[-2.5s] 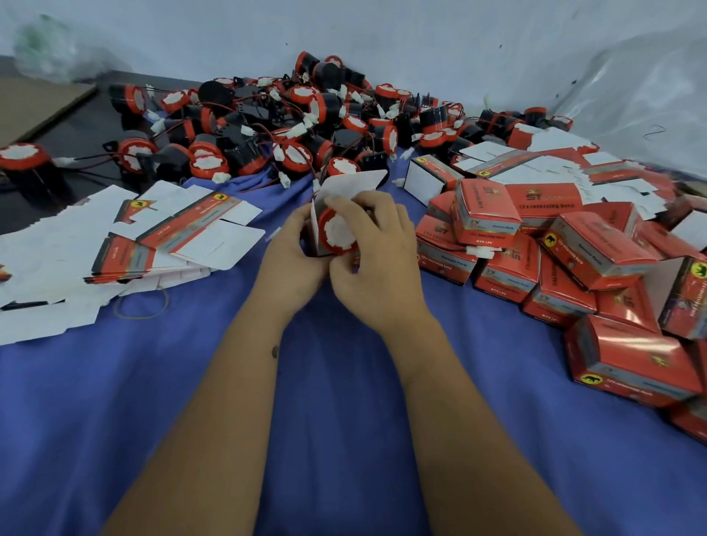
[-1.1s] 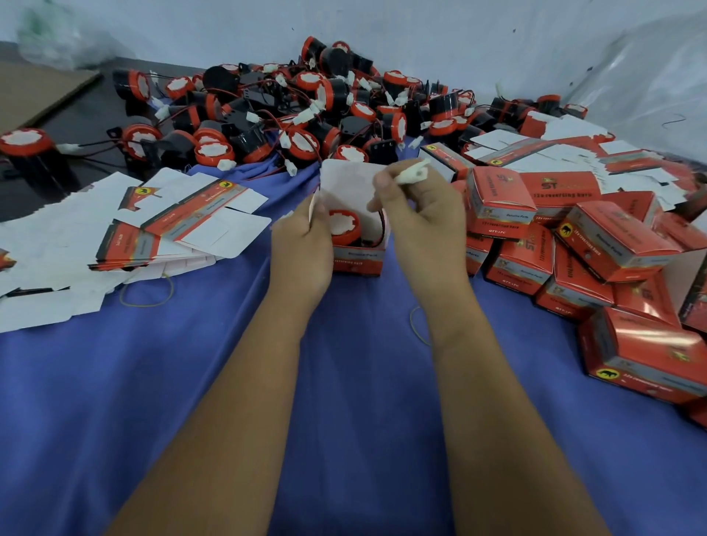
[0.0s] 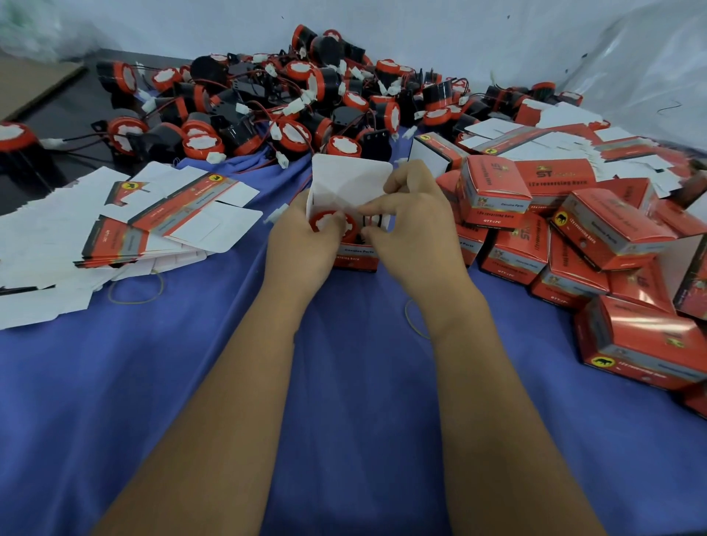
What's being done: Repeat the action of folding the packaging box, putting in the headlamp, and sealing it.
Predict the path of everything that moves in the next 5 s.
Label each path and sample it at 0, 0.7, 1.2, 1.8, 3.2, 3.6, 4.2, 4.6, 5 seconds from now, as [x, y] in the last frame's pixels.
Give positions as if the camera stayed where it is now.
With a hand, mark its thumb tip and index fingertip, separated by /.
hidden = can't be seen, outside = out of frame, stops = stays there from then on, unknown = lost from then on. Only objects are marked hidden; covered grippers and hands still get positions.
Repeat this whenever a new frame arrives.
red packaging box: [349, 234] [350, 237] [354, 228] [356, 231] [348, 220] [346, 213] [581, 99] [555, 150] [555, 150]
left hand: [331, 214]/[341, 189] [323, 218]/[334, 199] [340, 238]/[344, 198] [343, 221]/[351, 198] [351, 230]/[360, 202] [332, 232]/[358, 206] [339, 216]/[348, 203] [321, 217]/[340, 200] [252, 240]/[235, 205]
right hand: [368, 224]/[364, 206] [379, 226]/[359, 194] [361, 241]/[364, 204] [368, 222]/[364, 209] [375, 230]/[372, 224] [356, 239]/[369, 221] [568, 117]/[605, 89] [462, 160]/[478, 118] [320, 244]/[319, 221]

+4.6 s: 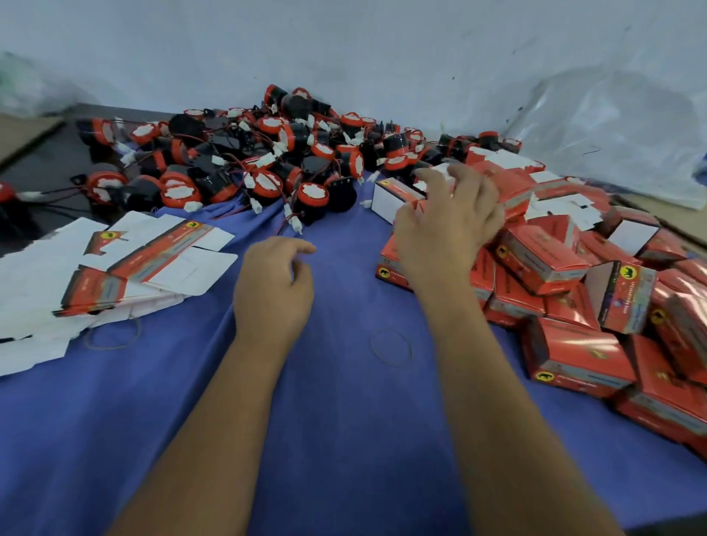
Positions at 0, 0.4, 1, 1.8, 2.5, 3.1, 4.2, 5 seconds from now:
red packaging box: [160, 252] [168, 252] [335, 225] [327, 197] [293, 212] [342, 233] [323, 261] [330, 266]
left hand: [292, 259]/[309, 243] [228, 282]/[211, 249] [347, 283]/[360, 263] [294, 229]/[301, 204] [324, 230]/[258, 173] [362, 271]/[318, 192] [298, 235]/[286, 217] [308, 231]/[322, 225]
right hand: [412, 207]/[423, 172] [292, 282]/[292, 261] [345, 251]/[341, 235] [333, 236]/[357, 205] [333, 249]/[316, 237] [369, 245]/[359, 244] [337, 245]/[336, 227] [334, 249]/[331, 231]

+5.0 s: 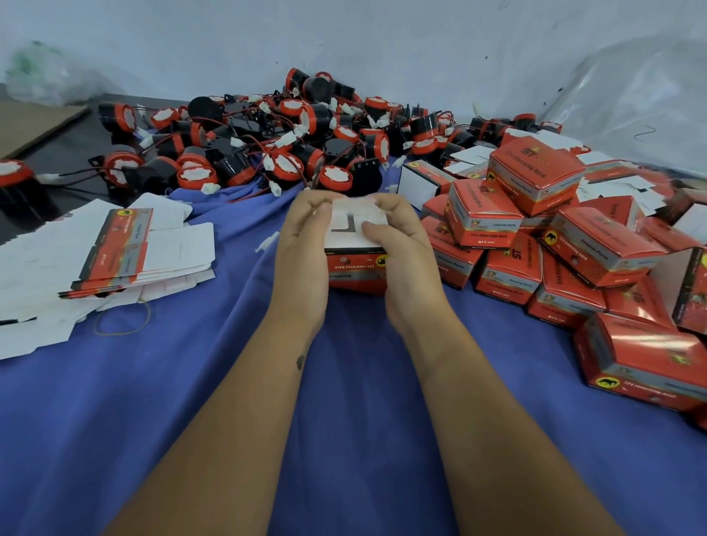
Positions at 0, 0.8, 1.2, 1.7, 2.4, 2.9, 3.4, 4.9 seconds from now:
red packaging box: [356, 245] [355, 246] [364, 222] [256, 180] [238, 199] [213, 199] [289, 203] [328, 230]
red and black headlamp: [335, 181] [335, 181] [335, 181] [335, 181] [332, 182] [357, 249] [362, 238] [311, 231]
left hand: [331, 209]/[346, 200] [339, 236]/[344, 202] [356, 206]/[320, 160] [272, 187]/[240, 194] [233, 208]/[225, 214] [199, 215]/[235, 198] [321, 205]/[273, 209] [289, 219]/[289, 194]
right hand: [359, 230]/[356, 207] [374, 215]/[372, 197] [403, 191]/[383, 190] [353, 242]/[352, 211] [324, 192]/[323, 183] [364, 257]/[338, 232] [350, 249]/[367, 200] [379, 217]/[395, 197]

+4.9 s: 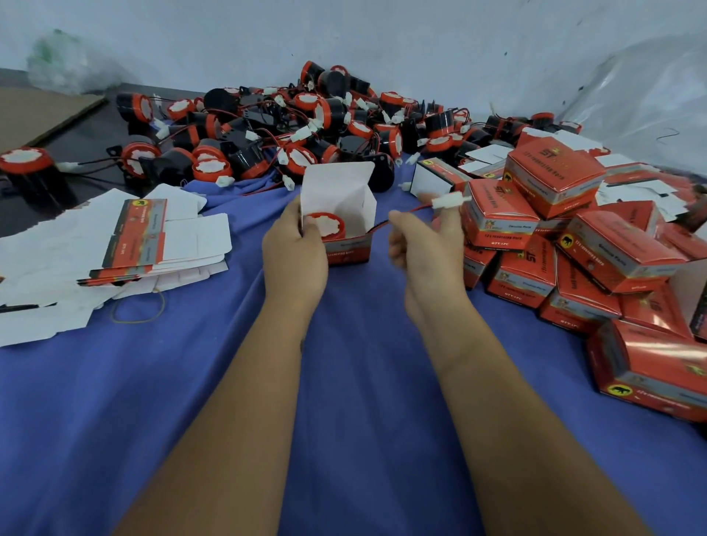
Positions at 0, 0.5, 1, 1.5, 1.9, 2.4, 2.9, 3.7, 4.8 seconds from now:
red packaging box: [340, 227] [365, 241] [365, 249] [359, 245] [361, 244] [364, 246] [364, 244] [356, 251] [349, 251]
red and black headlamp: [324, 227] [350, 238] [349, 244] [342, 238] [348, 238] [345, 236] [342, 234] hidden hidden
left hand: [302, 214]/[303, 189] [360, 232]/[361, 206] [365, 238]/[366, 215] [350, 231]/[343, 214] [346, 226]/[341, 213] [354, 212]/[354, 213] [350, 226]/[354, 214] [327, 224]/[351, 218] [331, 238]/[340, 219]
right hand: [393, 215]/[409, 196] [375, 201]/[366, 203] [380, 220]/[374, 206] [380, 221]/[383, 207] [387, 231]/[394, 235] [359, 240]/[360, 233] [389, 223]/[382, 206] [390, 237]/[365, 222] [367, 238]/[364, 219]

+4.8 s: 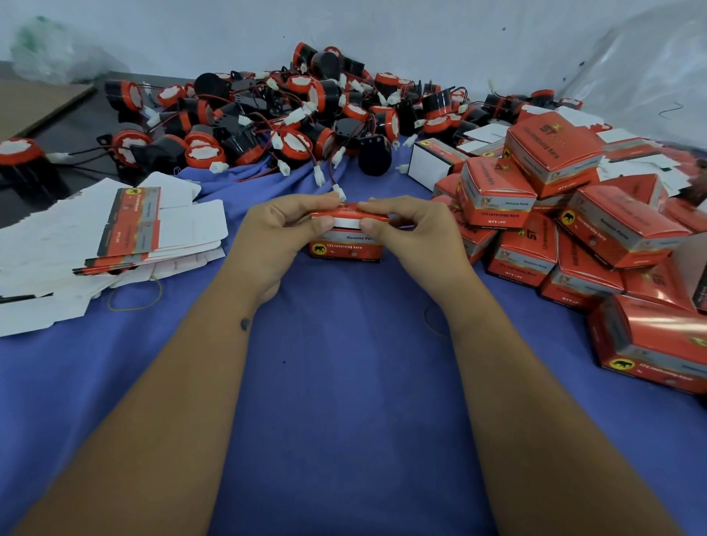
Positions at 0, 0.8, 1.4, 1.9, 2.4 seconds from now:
red packaging box: [347, 233] [347, 226] [352, 225] [352, 223] [393, 212]
left hand: [329, 221]/[337, 201] [341, 241]/[344, 203] [353, 233]/[362, 208] [338, 226]/[353, 205] [355, 249]/[381, 233]
right hand: [365, 220]/[361, 201] [378, 221]/[382, 217] [375, 230]/[382, 209] [360, 241]/[360, 218] [394, 214]/[403, 217]

